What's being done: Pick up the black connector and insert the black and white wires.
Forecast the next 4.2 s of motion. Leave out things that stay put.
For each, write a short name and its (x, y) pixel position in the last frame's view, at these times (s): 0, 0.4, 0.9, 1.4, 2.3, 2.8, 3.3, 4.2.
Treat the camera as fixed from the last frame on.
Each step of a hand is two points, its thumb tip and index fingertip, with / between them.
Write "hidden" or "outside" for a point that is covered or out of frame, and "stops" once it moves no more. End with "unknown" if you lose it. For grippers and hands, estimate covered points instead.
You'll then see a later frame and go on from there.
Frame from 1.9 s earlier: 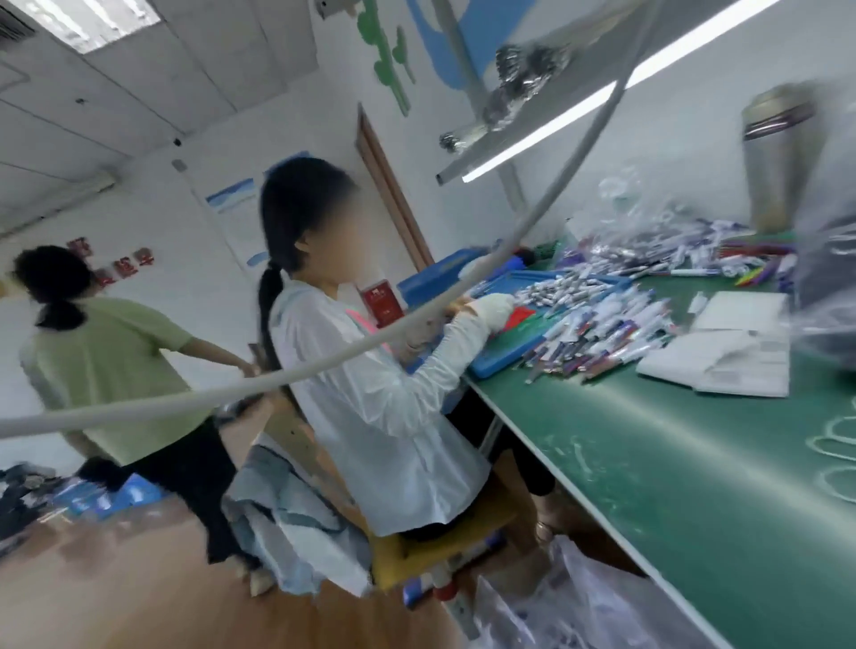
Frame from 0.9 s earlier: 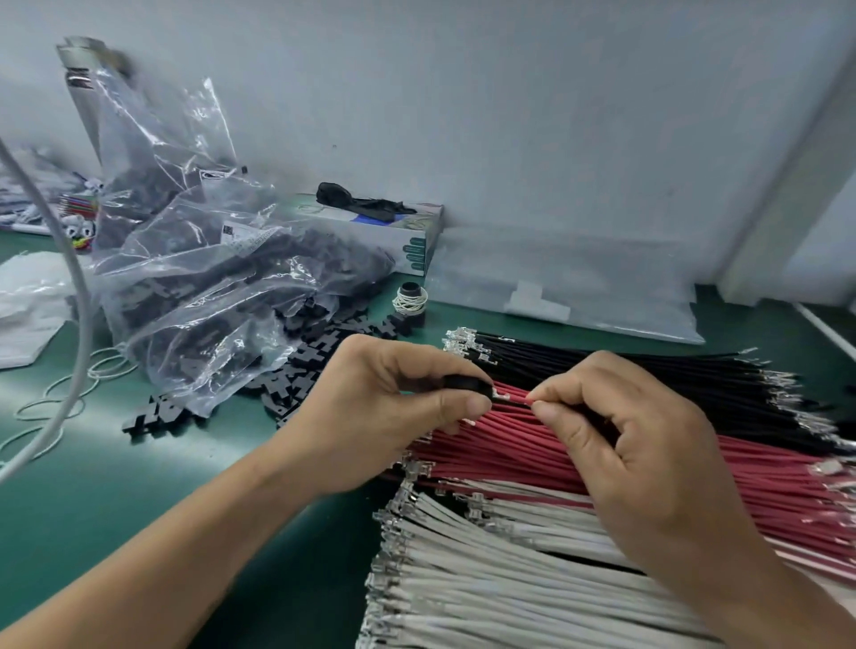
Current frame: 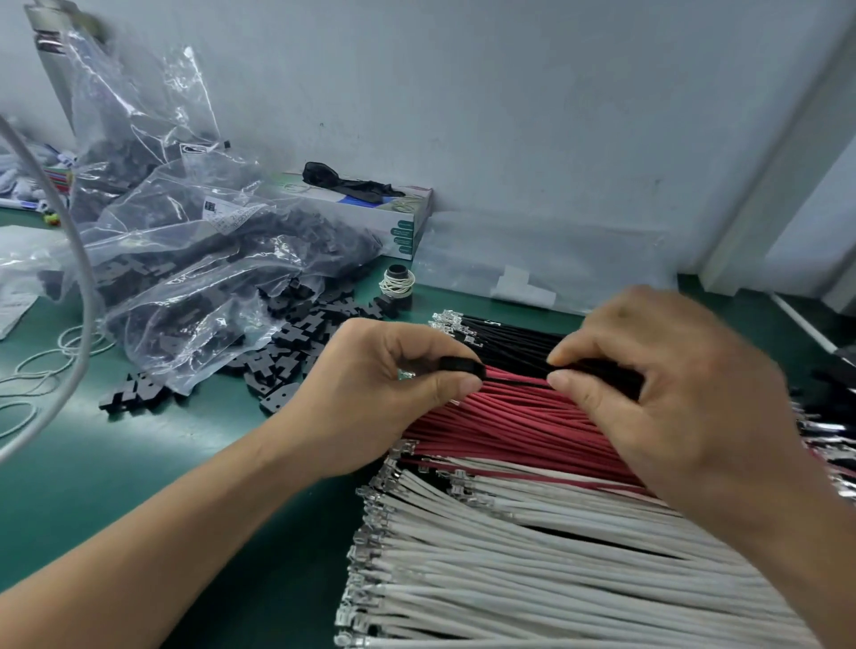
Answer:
black plastic connector: (460, 367) (450, 363) (455, 368) (466, 371) (475, 387) hidden hidden hidden
red wire: (532, 384) (565, 389) hidden hidden hidden hidden hidden hidden
white wire: hidden hidden (555, 381) (519, 384) (518, 398) hidden hidden hidden
left hand: (472, 381)/(479, 365) (462, 374)/(466, 360) (465, 382)/(477, 362) (482, 387)/(490, 366) (492, 406)/(503, 396) unknown
right hand: (544, 374)/(555, 379) (510, 516)/(511, 479) (564, 383)/(555, 397) (539, 387)/(534, 382) (531, 396)/(530, 401) unknown

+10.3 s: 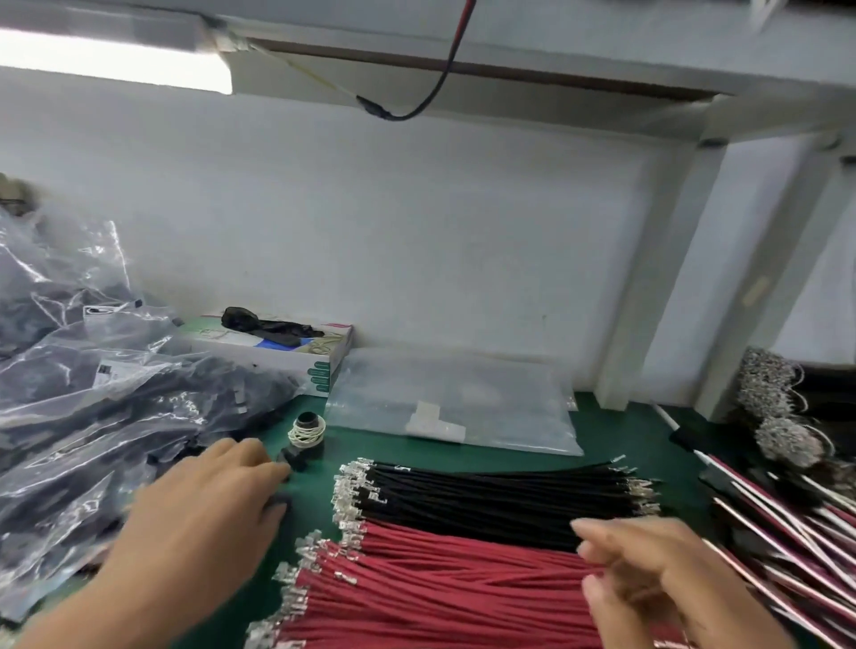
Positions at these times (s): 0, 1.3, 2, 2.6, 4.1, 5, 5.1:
black plastic connector: hidden (313, 474) (330, 505) (344, 526) (361, 557) (327, 490) (323, 481)
black wire: hidden (465, 455) (480, 509) (494, 544) (559, 586) (470, 484) (456, 476)
red wire: hidden hidden hidden hidden hidden (507, 567) (432, 520)

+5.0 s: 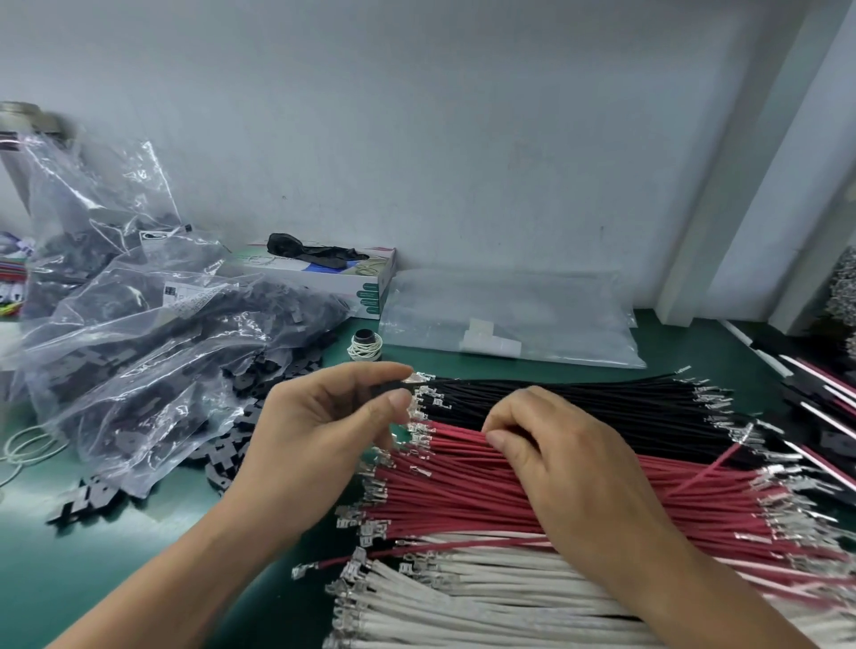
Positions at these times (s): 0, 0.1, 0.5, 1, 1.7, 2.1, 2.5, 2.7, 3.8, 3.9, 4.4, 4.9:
black plastic connector: (389, 392) (385, 383) (410, 393) (411, 396) (418, 417) (435, 433) (438, 434) (415, 418) (434, 430) (435, 427) (430, 440) (444, 455)
red wire: (575, 462) (496, 418) (483, 408) (495, 400) (485, 422) (483, 433) (485, 439) (566, 441) hidden hidden hidden hidden
white wire: hidden hidden hidden hidden hidden hidden hidden hidden (486, 439) (492, 431) (476, 448) (472, 459)
left hand: (402, 405)/(410, 378) (393, 395)/(403, 370) (404, 395)/(418, 385) (403, 393)/(424, 387) (409, 409)/(432, 413) (443, 459)/(452, 420) (449, 452)/(451, 429) (429, 436)/(437, 410) (444, 456)/(457, 421) (443, 454)/(455, 419) (446, 467)/(459, 433) (465, 475)/(479, 455)
right hand: (487, 429)/(480, 438) (503, 411)/(479, 420) (510, 417)/(483, 399) (519, 403)/(506, 407) (514, 413)/(506, 410) (499, 429)/(498, 439) (493, 431)/(501, 443) (470, 555)/(479, 526) (513, 435)/(510, 439) (517, 426)/(511, 430) (493, 447)/(490, 453) (484, 453)/(485, 456)

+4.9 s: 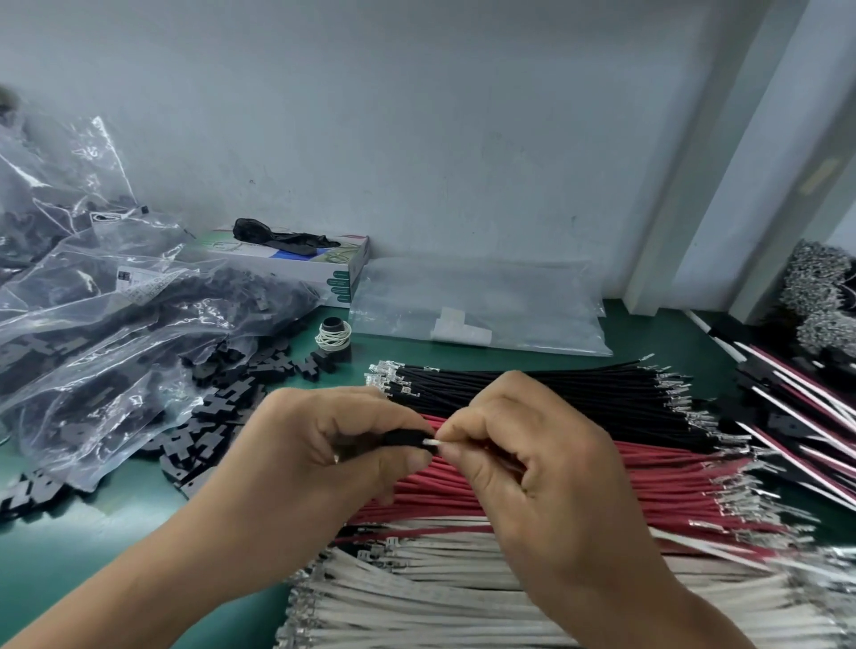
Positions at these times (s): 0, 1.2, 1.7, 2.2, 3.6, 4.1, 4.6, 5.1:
black plastic connector: hidden hidden hidden hidden (377, 398) (388, 417) (385, 422) (391, 424)
black wire: hidden hidden hidden hidden (543, 409) (555, 434) (562, 439) (548, 441)

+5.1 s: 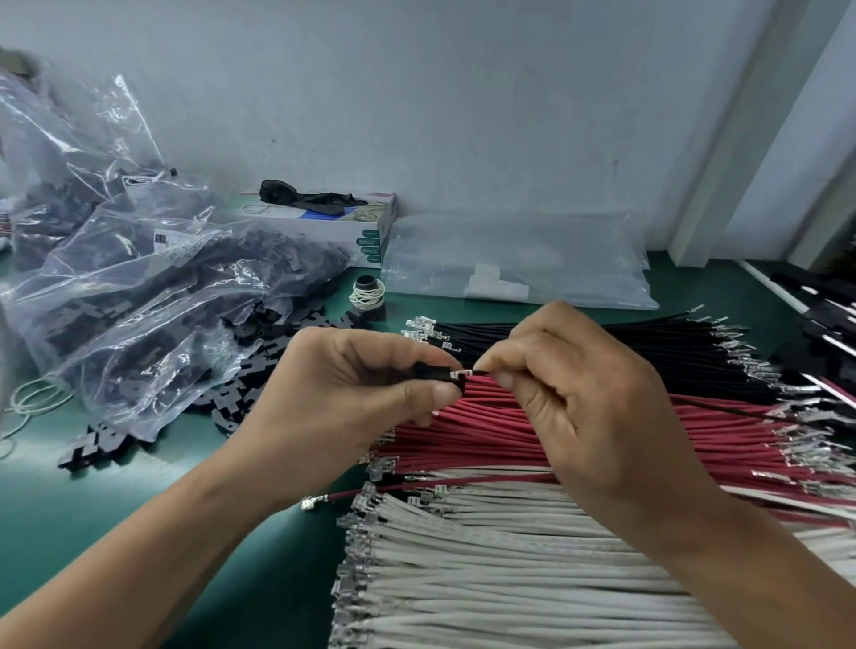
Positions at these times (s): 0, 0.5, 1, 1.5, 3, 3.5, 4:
black plastic connector: (436, 373) (433, 369) (421, 348) (394, 342) (407, 343) (415, 351) (417, 359)
black wire: (602, 389) (608, 394) (591, 355) (564, 338) (569, 338) (575, 346) (574, 353)
red wire: hidden hidden hidden (470, 412) (493, 353) (496, 378) (501, 383)
left hand: (451, 404)/(459, 363) (455, 389)/(454, 361) (434, 369)/(439, 331) (415, 351)/(417, 329) (405, 334)/(424, 336) (410, 341)/(431, 343) (418, 354)/(436, 351)
right hand: (499, 359)/(488, 358) (497, 365)/(494, 364) (501, 345)/(502, 345) (448, 409)/(457, 411) (512, 353)/(504, 369) (511, 371)/(515, 403) (514, 378)/(527, 410)

